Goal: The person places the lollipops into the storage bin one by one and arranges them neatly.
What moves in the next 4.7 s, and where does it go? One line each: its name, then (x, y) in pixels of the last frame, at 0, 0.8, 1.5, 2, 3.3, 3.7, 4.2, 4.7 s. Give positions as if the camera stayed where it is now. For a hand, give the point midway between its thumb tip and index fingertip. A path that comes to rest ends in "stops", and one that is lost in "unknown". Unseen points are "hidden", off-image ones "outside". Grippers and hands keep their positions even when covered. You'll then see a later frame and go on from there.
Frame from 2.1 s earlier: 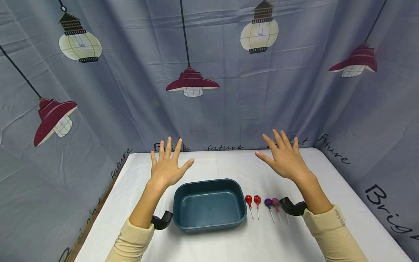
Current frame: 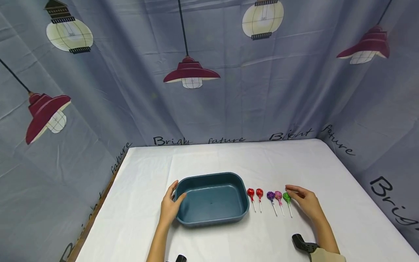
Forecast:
green lollipop: (287, 199) (287, 199) (290, 201) (287, 197) (222, 166) (205, 172) (194, 183) (191, 193)
right hand: (292, 188) (289, 194) (293, 196) (290, 192) (227, 164) (209, 170) (197, 182) (195, 191)

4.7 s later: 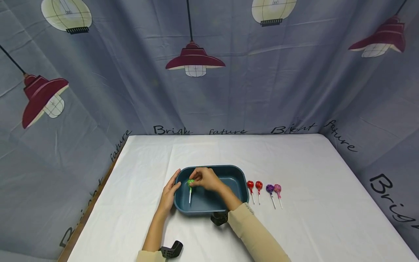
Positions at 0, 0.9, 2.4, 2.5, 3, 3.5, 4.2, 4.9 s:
right hand: (195, 182) (197, 187) (208, 175) (213, 170) (261, 157) (291, 171) (286, 185) (282, 187)

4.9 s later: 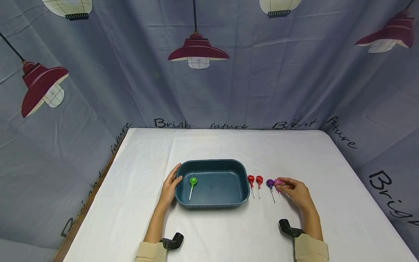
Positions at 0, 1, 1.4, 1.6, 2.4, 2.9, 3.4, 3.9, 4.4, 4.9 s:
pink lollipop: (278, 185) (280, 186) (281, 183) (279, 181) (252, 175) (228, 172) (208, 173) (201, 177) (201, 180) (201, 182)
right hand: (283, 182) (285, 183) (286, 182) (283, 180) (255, 174) (232, 171) (213, 172) (205, 176) (207, 179) (206, 182)

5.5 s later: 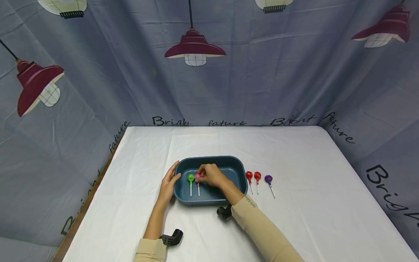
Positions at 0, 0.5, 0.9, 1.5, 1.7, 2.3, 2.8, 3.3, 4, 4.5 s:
purple lollipop: (269, 181) (269, 181) (269, 181) (269, 181) (269, 181) (269, 181) (269, 181) (270, 181) (265, 179) (254, 172)
right hand: (202, 178) (202, 177) (207, 172) (240, 161) (257, 162) (273, 173) (272, 177) (273, 179) (269, 176) (258, 169)

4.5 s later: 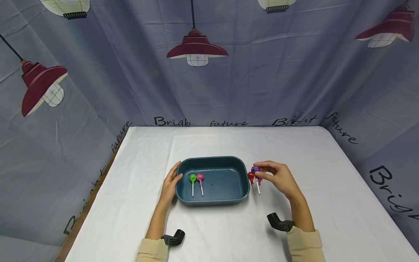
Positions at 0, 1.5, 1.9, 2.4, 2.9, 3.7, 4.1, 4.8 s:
purple lollipop: (256, 172) (208, 174) (208, 177) stops
right hand: (260, 170) (212, 172) (212, 175) (211, 177) (213, 176) (217, 174) (238, 168) (270, 165)

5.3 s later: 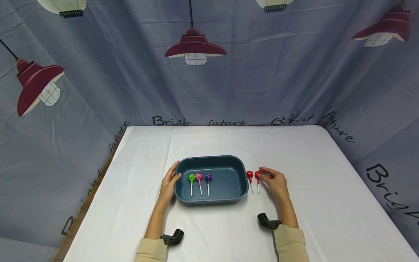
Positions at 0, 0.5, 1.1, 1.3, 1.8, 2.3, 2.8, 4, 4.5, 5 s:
red lollipop: (258, 177) (258, 177) (262, 174) (263, 171) (243, 167) (225, 168) (216, 169) (216, 179) stops
right hand: (264, 172) (263, 174) (267, 172) (268, 168) (249, 165) (230, 166) (222, 167) (220, 177) stops

